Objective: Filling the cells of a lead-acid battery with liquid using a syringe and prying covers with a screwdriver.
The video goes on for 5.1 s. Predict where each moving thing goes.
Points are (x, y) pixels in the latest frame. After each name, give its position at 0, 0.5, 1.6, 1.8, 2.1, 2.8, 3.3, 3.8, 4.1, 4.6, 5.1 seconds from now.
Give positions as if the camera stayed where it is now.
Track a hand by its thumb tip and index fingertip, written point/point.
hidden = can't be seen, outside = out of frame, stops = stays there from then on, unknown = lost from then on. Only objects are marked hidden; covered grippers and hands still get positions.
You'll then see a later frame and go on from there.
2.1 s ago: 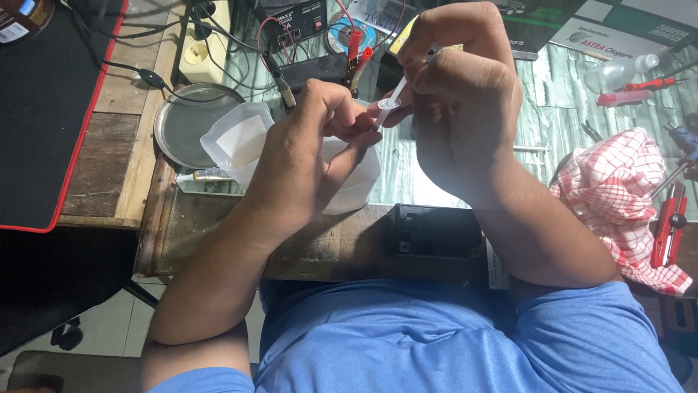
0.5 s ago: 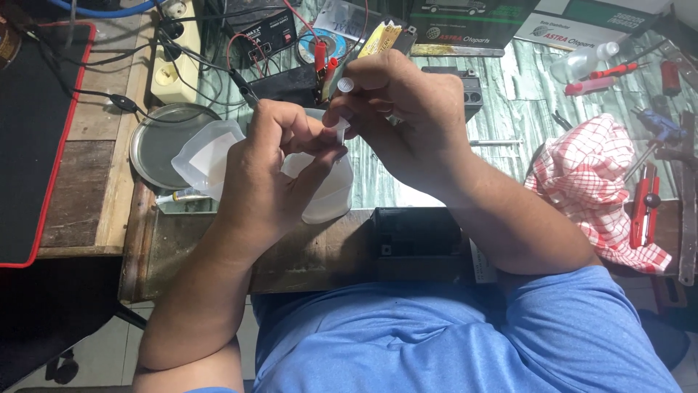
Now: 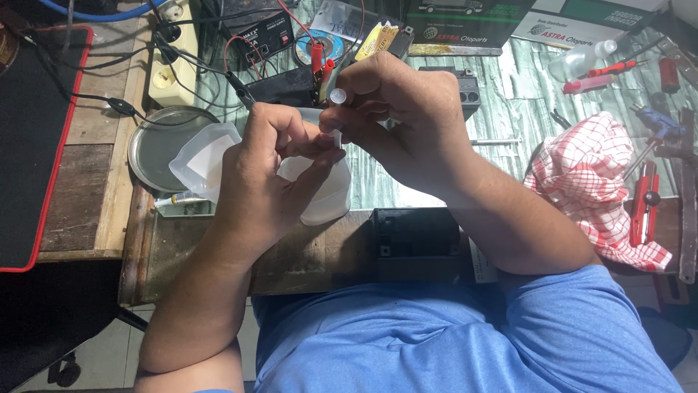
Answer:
small clear plastic syringe: (336, 131) (330, 127) (334, 102) (339, 94) (399, 62) (565, 166) (538, 196) (528, 207) (520, 210) (511, 214) (503, 216)
left hand: (338, 155)/(300, 139) (338, 156)/(297, 130) (332, 193)/(292, 187) (332, 247)/(297, 246) (406, 321)/(363, 300) (431, 259)/(416, 231) (417, 263)/(442, 227) stops
right hand: (329, 110)/(345, 98) (328, 146)/(322, 58) (325, 128)/(351, 38) (329, 121)/(364, 27) (381, 85)/outside (547, 165)/(659, 128) (522, 196)/(586, 173) (518, 207)/(580, 188) (511, 214)/(567, 195) (513, 219)/(550, 198) (502, 219)/(519, 208)

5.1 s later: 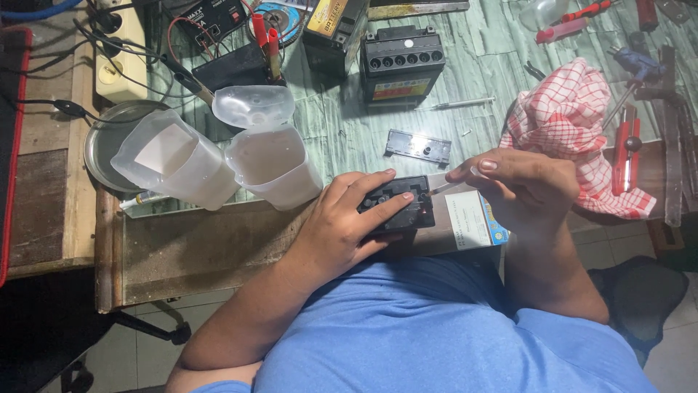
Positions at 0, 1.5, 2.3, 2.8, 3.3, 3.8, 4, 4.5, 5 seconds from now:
small clear plastic syringe: (465, 178) (391, 121) (274, 69) (268, 80) (280, 77) (271, 76) (269, 74) (266, 72) (263, 76)
left hand: (391, 239)/(406, 195) (349, 279)/(333, 238) (293, 93)/(230, 56) (282, 93)/outside (284, 113)/(292, 11) (265, 115)/outside (269, 111)/outside (261, 101)/outside (249, 108)/outside
right hand: (465, 182)/(479, 168) (394, 127)/(414, 87) (274, 53)/(280, 39) (258, 67)/(264, 42) (278, 20)/(282, 27) (263, 66)/outside (260, 102)/outside (261, 91)/outside (260, 92)/outside

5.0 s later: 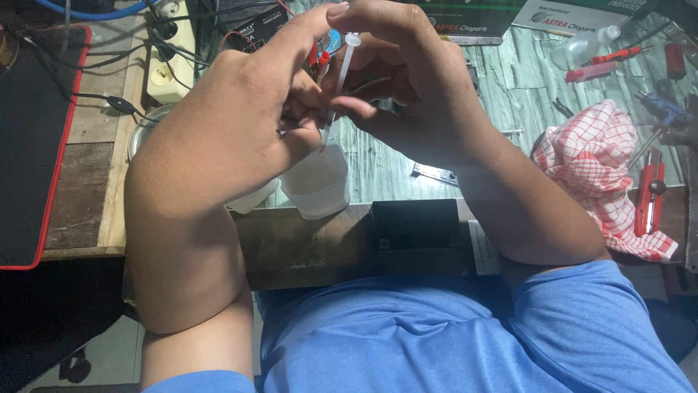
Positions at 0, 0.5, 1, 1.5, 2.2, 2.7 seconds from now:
small clear plastic syringe: (335, 99) (334, 103) (526, 113) (532, 189) (501, 198) (491, 202)
left hand: (313, 126)/(341, 23) (305, 129)/(347, 24) (276, 154)/(320, 106) (416, 270)/(420, 260) (454, 225)/(466, 205) (464, 221)/(477, 205)
right hand: (329, 113)/(341, 24) (329, 121)/(341, 31) (532, 125)/(607, 40) (527, 191)/(584, 164) (496, 199)/(535, 178) (490, 201)/(514, 194)

